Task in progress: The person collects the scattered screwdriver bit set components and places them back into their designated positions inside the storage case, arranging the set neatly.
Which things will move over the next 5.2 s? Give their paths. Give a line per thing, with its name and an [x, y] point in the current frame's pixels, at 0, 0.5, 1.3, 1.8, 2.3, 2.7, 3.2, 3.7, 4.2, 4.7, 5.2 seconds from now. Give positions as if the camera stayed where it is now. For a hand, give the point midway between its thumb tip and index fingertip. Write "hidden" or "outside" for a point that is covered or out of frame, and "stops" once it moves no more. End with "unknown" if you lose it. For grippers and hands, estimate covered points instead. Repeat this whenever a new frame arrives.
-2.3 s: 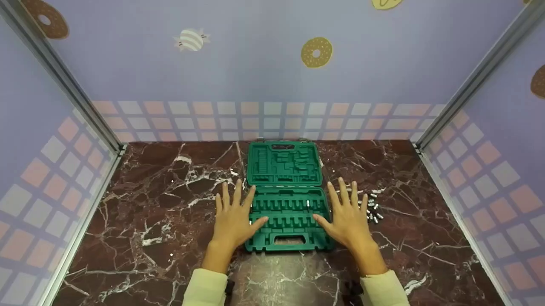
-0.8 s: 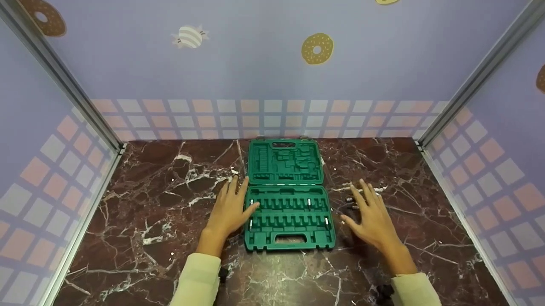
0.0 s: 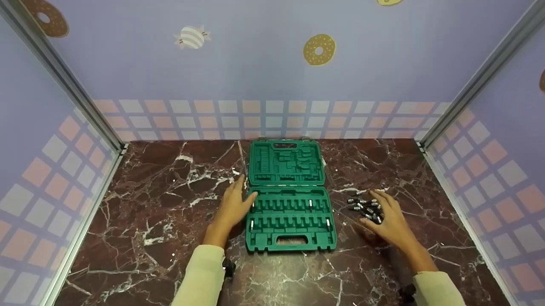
right hand: [362, 202] [371, 207] [379, 208] stops

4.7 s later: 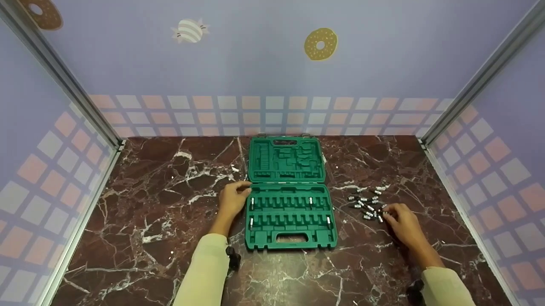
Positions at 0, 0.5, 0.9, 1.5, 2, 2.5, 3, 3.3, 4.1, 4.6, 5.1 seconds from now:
silver socket with black bit: [385, 212] [383, 211] [375, 208] [352, 206] [330, 206] [312, 206] [294, 209] [285, 210] [265, 216] [260, 219] [260, 219]
right hand: [380, 209] [378, 208] [370, 205] [347, 203] [325, 204] [307, 203] [290, 205] [282, 206] [262, 211] [256, 214] [256, 213]

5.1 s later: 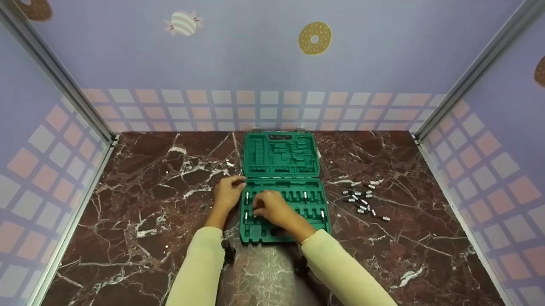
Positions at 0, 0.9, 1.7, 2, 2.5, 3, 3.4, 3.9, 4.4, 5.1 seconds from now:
right hand: [250, 207] [251, 205] [259, 199] [270, 192] [292, 190] [316, 191] [337, 192] [359, 194] [371, 202] [378, 216]

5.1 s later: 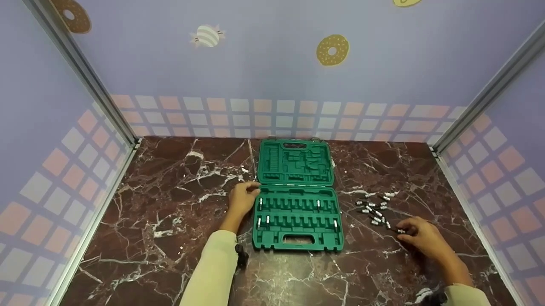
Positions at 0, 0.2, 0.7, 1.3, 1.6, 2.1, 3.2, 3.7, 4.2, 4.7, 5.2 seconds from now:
silver socket with black bit: [400, 231] [400, 231] [400, 230] [397, 226] [390, 223] [377, 220] [329, 218] [306, 216] [287, 216] [277, 218] [276, 220]
right hand: [393, 229] [395, 229] [395, 229] [392, 223] [386, 221] [372, 217] [324, 215] [302, 213] [283, 213] [273, 215] [272, 213]

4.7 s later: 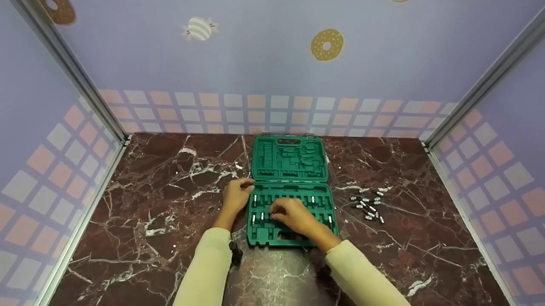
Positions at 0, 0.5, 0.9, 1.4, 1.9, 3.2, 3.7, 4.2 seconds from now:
right hand: [268, 212] [266, 210] [267, 208] [266, 207] [266, 207] [310, 206] [338, 209] [364, 209]

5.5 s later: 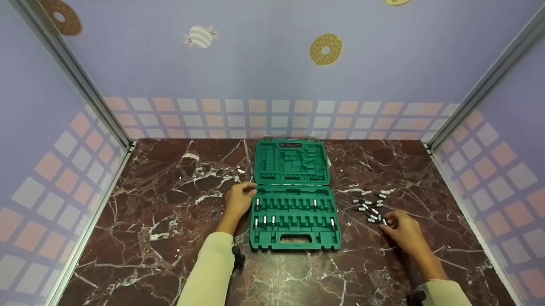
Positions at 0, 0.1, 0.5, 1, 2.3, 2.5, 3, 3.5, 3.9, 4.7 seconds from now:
silver socket with black bit: [384, 221] [384, 221] [385, 220] [386, 219] [343, 214] [334, 214] [309, 217] [289, 217] [282, 219] [281, 220]
silver socket with black bit: [379, 217] [379, 217] [379, 217] [379, 217] [393, 216] [396, 214] [401, 199] stops
right hand: [379, 218] [380, 218] [382, 217] [383, 216] [340, 211] [331, 211] [304, 213] [283, 213] [278, 215] [276, 213]

